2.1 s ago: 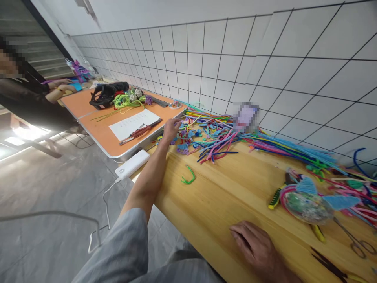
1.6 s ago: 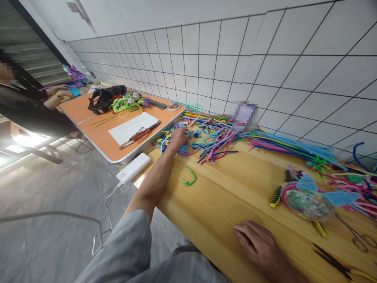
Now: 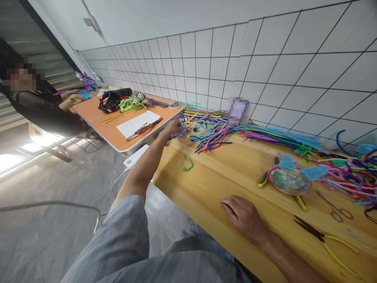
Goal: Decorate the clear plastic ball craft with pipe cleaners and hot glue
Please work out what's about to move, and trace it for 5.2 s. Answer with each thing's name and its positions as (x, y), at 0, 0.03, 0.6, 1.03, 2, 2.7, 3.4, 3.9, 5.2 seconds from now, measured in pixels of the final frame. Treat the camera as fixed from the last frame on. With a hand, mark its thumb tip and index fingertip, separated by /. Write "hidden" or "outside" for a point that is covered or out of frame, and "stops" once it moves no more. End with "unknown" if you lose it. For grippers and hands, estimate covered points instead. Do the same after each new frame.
small light blue pipe cleaner piece: hidden hidden hidden (213, 128) (249, 187) (246, 189) (245, 187) (246, 188) (241, 195)
left hand: (184, 129)/(182, 130) (184, 128)/(182, 129) (195, 123)/(194, 123) (213, 129)/(205, 129) (247, 182)/(243, 188) (245, 187)/(240, 191) (244, 188)/(234, 188) (244, 190)/(236, 191) (241, 190)/(234, 193)
right hand: (224, 203)/(221, 206) (224, 203)/(221, 206) (226, 201)/(221, 205) (230, 197)/(226, 199) (249, 189)/(250, 201) (243, 191)/(247, 204) (246, 197)/(249, 195) (250, 191)/(249, 194) (239, 198)/(239, 197)

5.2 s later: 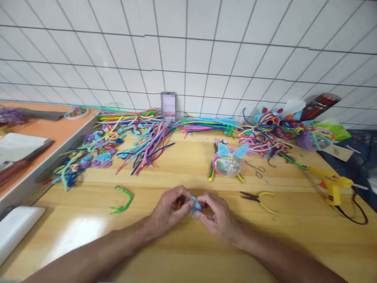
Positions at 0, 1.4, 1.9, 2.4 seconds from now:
small light blue pipe cleaner piece: (196, 205) (201, 210) (201, 213) (200, 214)
left hand: (193, 201)/(189, 205) (196, 207)/(198, 204) (196, 205)/(198, 204) (198, 209)/(200, 208)
right hand: (194, 210)/(195, 208) (197, 203)/(199, 208) (198, 204)/(201, 209) (199, 201)/(202, 206)

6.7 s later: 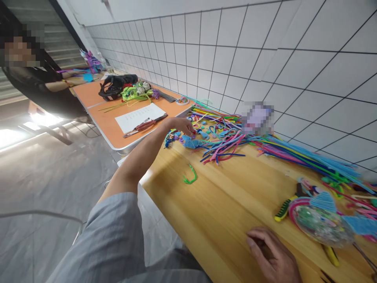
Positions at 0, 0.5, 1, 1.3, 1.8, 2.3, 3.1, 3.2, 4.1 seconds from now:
left hand: (191, 137)/(192, 134) (188, 137)/(186, 135) (190, 130)/(191, 127) (191, 128)/(190, 130) (191, 130)/(193, 128) (191, 130)/(191, 129) (198, 146)/(198, 140) (192, 143)/(197, 138) (191, 124)/(194, 120)

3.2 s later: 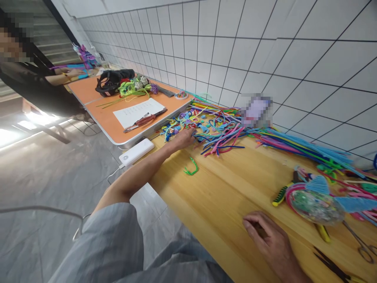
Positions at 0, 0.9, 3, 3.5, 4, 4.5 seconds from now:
left hand: (192, 137)/(196, 132) (190, 118)/(193, 114) (186, 117)/(188, 115) (184, 108)/(186, 103) (187, 109)/(188, 106) (193, 112)/(192, 112)

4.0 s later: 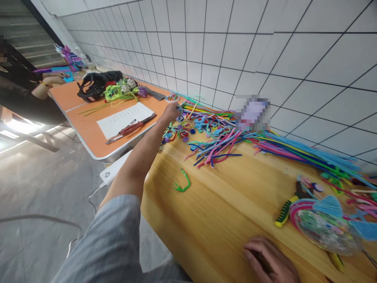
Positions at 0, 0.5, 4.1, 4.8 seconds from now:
left hand: (178, 113)/(180, 110) (185, 117)/(183, 116) (192, 121)/(191, 123) (182, 110)/(183, 109)

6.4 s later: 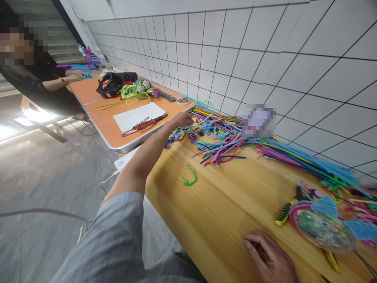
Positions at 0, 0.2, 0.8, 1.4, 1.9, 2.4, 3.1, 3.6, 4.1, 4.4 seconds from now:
bunch of pink and blue pipe cleaners: (224, 149) (224, 149) (224, 149) (224, 149) (224, 149) (224, 149) (224, 149) (225, 147) (233, 142) (238, 139)
left hand: (191, 123)/(191, 123) (190, 115)/(190, 116) (189, 129)/(189, 129) (205, 127)/(210, 121) (201, 128)/(203, 125) (216, 130)/(222, 127) (222, 136)/(225, 137) (228, 148)/(232, 142) unknown

